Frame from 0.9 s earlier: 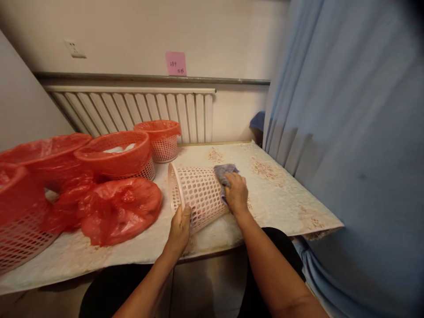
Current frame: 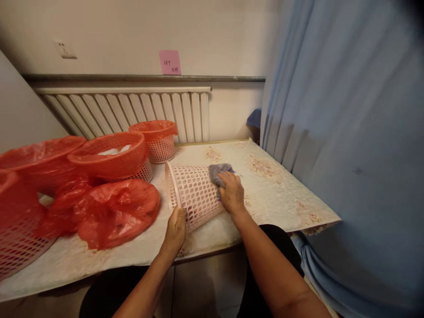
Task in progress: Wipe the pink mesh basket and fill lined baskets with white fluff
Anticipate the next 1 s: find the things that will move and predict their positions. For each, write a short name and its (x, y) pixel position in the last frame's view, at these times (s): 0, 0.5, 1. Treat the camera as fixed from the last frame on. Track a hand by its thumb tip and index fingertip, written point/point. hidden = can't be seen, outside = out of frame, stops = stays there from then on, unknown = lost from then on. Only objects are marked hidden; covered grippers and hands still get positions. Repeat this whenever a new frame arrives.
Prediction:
gray cleaning cloth: (220, 175) (224, 174) (208, 179)
left hand: (184, 206)/(191, 203) (183, 212)/(191, 212) (178, 193)/(188, 197)
right hand: (223, 187)/(218, 175) (224, 186)/(220, 174) (212, 191)/(206, 178)

